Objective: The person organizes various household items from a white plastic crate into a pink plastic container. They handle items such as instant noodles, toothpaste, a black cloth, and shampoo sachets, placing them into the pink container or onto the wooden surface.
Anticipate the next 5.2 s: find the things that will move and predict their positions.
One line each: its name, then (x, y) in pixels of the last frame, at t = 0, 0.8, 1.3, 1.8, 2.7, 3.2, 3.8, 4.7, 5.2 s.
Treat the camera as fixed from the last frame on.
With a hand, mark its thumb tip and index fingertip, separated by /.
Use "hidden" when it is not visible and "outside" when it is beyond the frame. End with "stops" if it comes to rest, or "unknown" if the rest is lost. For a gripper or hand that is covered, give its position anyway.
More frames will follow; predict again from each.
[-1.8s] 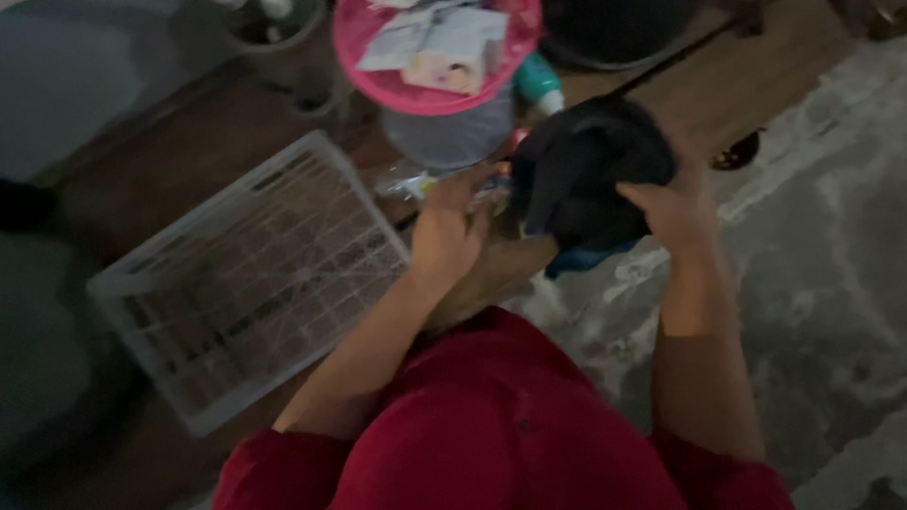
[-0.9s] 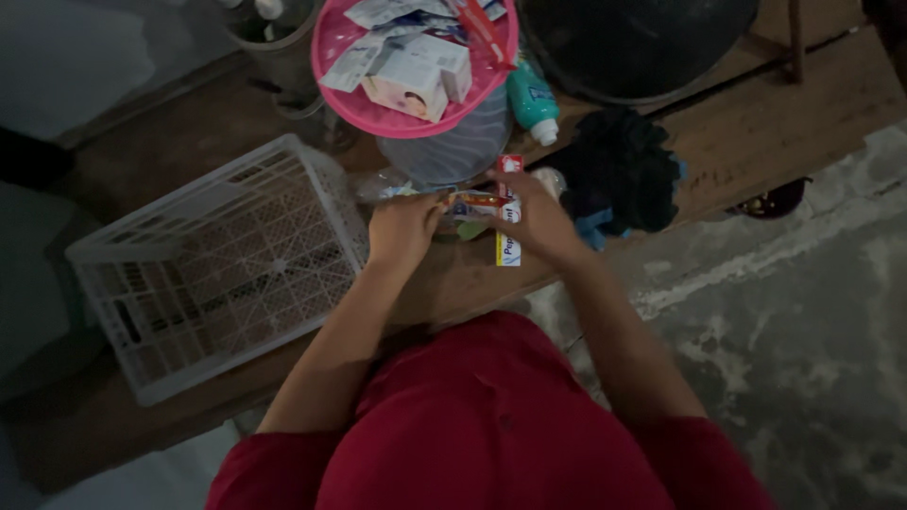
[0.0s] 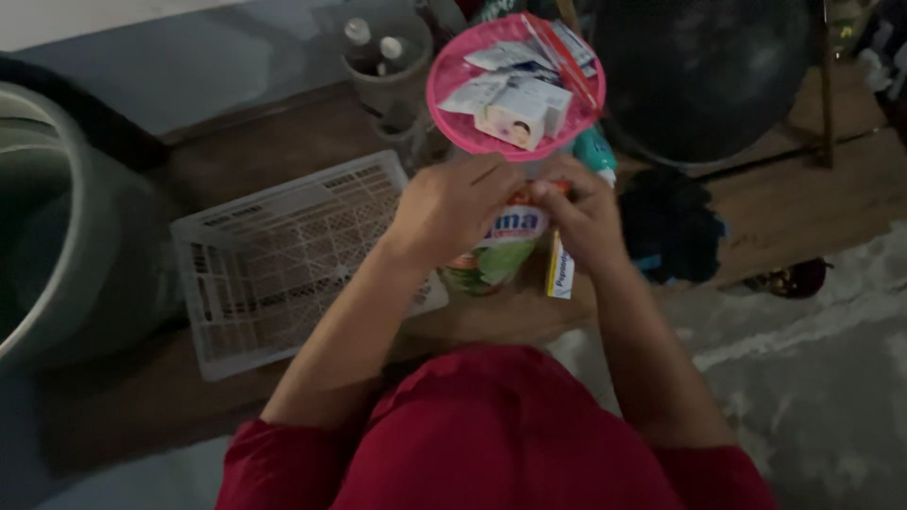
black cloth with blue trim: (669, 227) (669, 227) (669, 227) (674, 228) (680, 224) (573, 176) (429, 111) (323, 338) (218, 264)
Mama Lemon dish soap pouch: (499, 238) (339, 184) (483, 190) (623, 236) (628, 204) (508, 183) (289, 143) (258, 183) (90, 169)
left hand: (504, 199)/(517, 176) (235, 123)/(238, 94) (426, 178)/(449, 186) (602, 217)/(605, 226) (607, 188)/(612, 199) (504, 178)/(530, 172) (213, 111)/(262, 109) (130, 104)/(125, 64) (128, 245)/(158, 188)
right hand: (534, 190)/(530, 188) (390, 129)/(383, 145) (563, 149)/(540, 150) (657, 248)/(693, 240) (672, 245)/(704, 227) (557, 216)/(597, 152) (428, 160)/(452, 108) (331, 253)/(304, 248) (288, 306)/(241, 283)

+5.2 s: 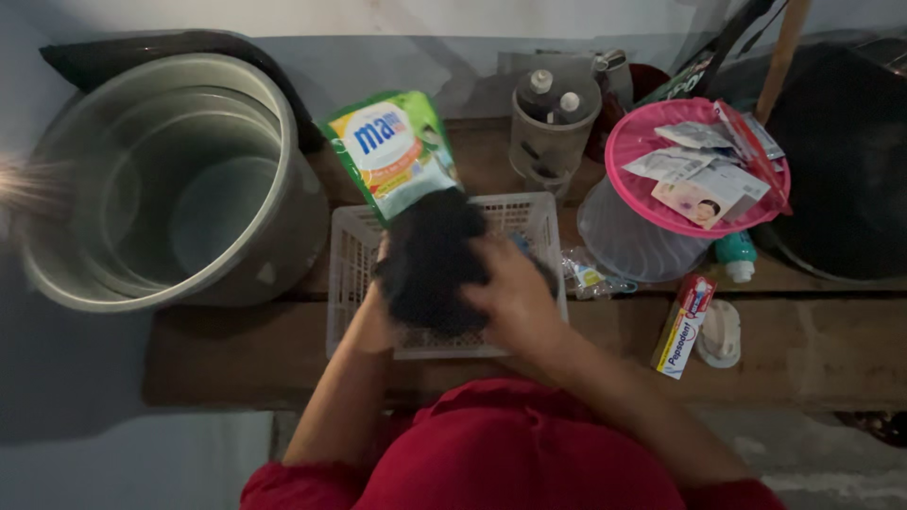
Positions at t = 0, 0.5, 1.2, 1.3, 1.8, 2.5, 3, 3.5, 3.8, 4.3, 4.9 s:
black cloth with blue trim: (437, 262) (467, 217) (474, 230) (484, 232) (489, 235) (442, 220) (470, 282) (453, 292) (470, 257) (655, 327) (793, 391)
Mama Lemon dish soap pouch: (397, 159) (427, 256) (443, 222) (452, 222) (447, 259) (415, 240) (412, 232) (412, 233) (386, 224) stops
left hand: (404, 229)/(417, 185) (409, 264)/(439, 253) (469, 272)/(450, 229) (447, 252)/(420, 206) (405, 224)/(402, 220) (380, 209)/(378, 203) (378, 207)/(375, 205) (373, 200)/(375, 192) (429, 211)/(437, 203) (639, 278)/(652, 261) (727, 339)/(724, 320)
right hand: (482, 318)/(460, 286) (467, 233)/(489, 173) (451, 230)/(471, 194) (466, 226)/(482, 192) (472, 231)/(476, 201) (437, 224)/(448, 197) (469, 272)/(482, 263) (456, 297)/(458, 269) (472, 271)/(485, 237) (675, 306)/(677, 297) (832, 378)/(832, 372)

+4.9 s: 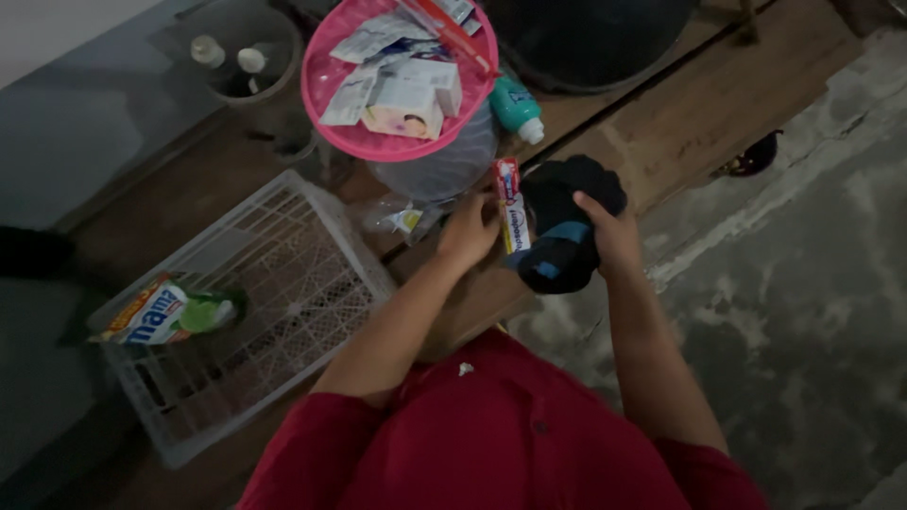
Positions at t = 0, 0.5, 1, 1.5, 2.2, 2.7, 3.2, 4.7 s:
black cloth with blue trim: (567, 222) (567, 235) (572, 194) (570, 165) (573, 161) (572, 162) (560, 165) (560, 165)
teal SoSoft bottle: (514, 106) (514, 106) (514, 106) (494, 85) (508, 81) (519, 126) (537, 162) (279, 260)
left hand: (505, 209)/(495, 192) (519, 220)/(487, 204) (531, 124)/(495, 113) (523, 104)/(475, 113) (520, 83)/(539, 112) (511, 143)/(524, 172) (491, 168)/(493, 191) (249, 271)/(254, 240)
right hand: (581, 194)/(590, 181) (580, 209)/(588, 200) (598, 163)/(600, 156) (572, 158)/(603, 137) (566, 165)/(596, 140) (562, 160)/(601, 142) (580, 140)/(583, 126) (301, 291)/(316, 239)

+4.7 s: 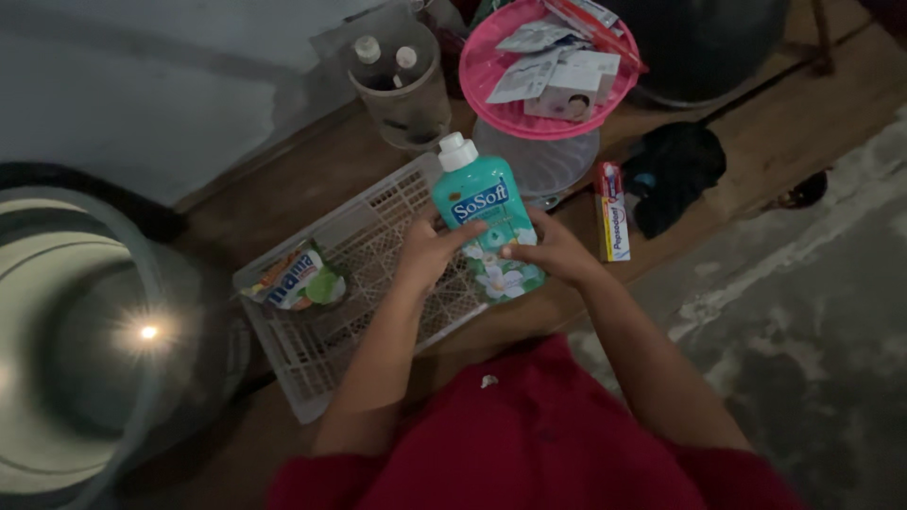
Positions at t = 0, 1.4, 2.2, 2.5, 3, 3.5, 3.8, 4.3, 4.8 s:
teal SoSoft bottle: (485, 222) (410, 228) (425, 205) (428, 202) (435, 183) stops
left hand: (482, 224)/(472, 201) (388, 225)/(377, 194) (416, 209)/(407, 179) (423, 202)/(405, 161) (433, 171)/(428, 147) (614, 46)/(610, 30) outside (495, 11)/(482, 11) outside
right hand: (504, 252)/(504, 211) (449, 253)/(449, 202) (444, 266)/(451, 218) (439, 261)/(451, 209) (456, 215)/(474, 153) (633, 84)/(638, 51) outside outside (554, 22)/outside

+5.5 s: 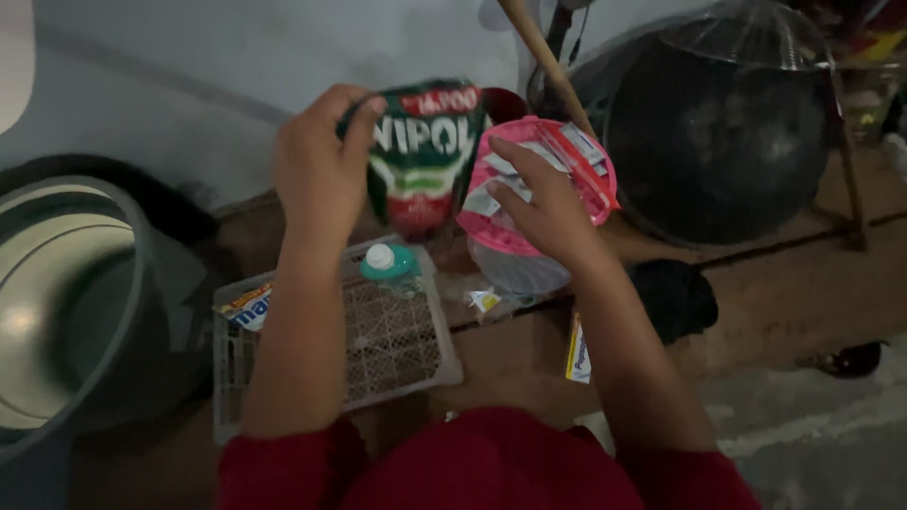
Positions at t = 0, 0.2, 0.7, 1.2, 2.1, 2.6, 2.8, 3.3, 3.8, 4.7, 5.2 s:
black cloth with blue trim: (670, 299) (670, 299) (645, 315) (644, 302) (663, 312) (585, 337) (561, 330) (553, 244) (479, 273) (439, 277) (588, 289)
dark green Wipol pouch: (421, 156) (481, 223) (655, 292) (687, 237) (742, 205) (597, 262) (567, 240) (468, 268) (376, 296) (333, 235) (477, 233)
left hand: (377, 104)/(371, 104) (453, 165)/(443, 156) (643, 263)/(631, 260) (676, 218)/(658, 220) (682, 138)/(678, 140) (627, 168)/(618, 152) (518, 206)/(490, 153) (439, 227)/(465, 208) (370, 238)/(403, 217) (312, 198)/(338, 182) (448, 192)/(473, 177)
right hand: (495, 189)/(497, 141) (544, 228)/(537, 179) (672, 295)/(701, 264) (692, 296)/(705, 283) (687, 302)/(676, 281) (593, 300)/(593, 269) (570, 285)/(576, 256) (547, 249)/(545, 223) (430, 296)/(454, 246) (420, 350)/(415, 296) (605, 276)/(597, 279)

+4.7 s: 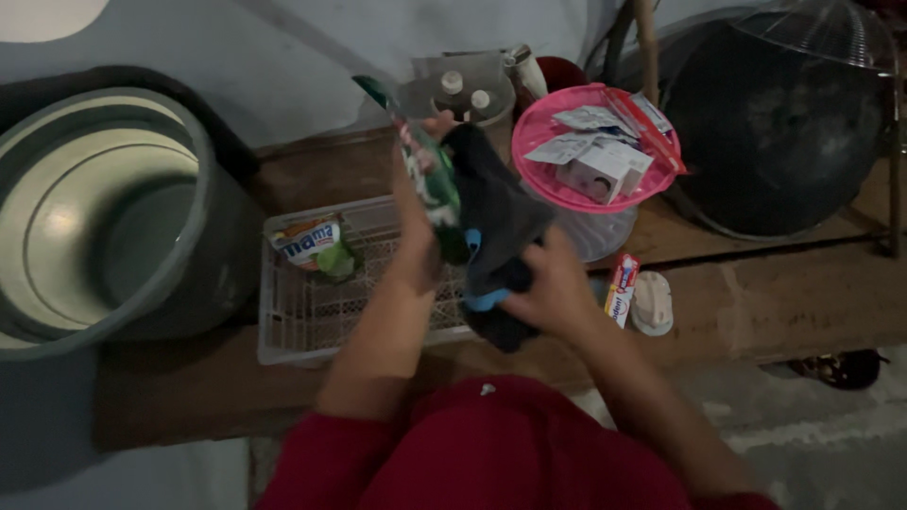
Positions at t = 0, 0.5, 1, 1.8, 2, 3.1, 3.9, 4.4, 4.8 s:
black cloth with blue trim: (496, 238) (639, 272) (767, 316) (707, 289) stops
dark green Wipol pouch: (425, 170) (568, 184) (777, 241) (753, 226) (730, 232) (296, 276) (297, 294) stops
left hand: (406, 132)/(430, 122) (548, 142)/(571, 132) (733, 222)/(733, 232) (708, 199)/(707, 209) (668, 198)/(672, 205) (245, 269)/(244, 263) (245, 289)/(234, 277) (253, 269)/(241, 249) (353, 237)/(348, 214)
right hand: (495, 292)/(500, 239) (677, 251)/(663, 255) (777, 272)/(779, 280) (787, 238)/(793, 227) (774, 242)/(781, 236) (339, 270)/(341, 256) (356, 290)/(351, 278) (351, 285)/(349, 262) (391, 243)/(395, 213)

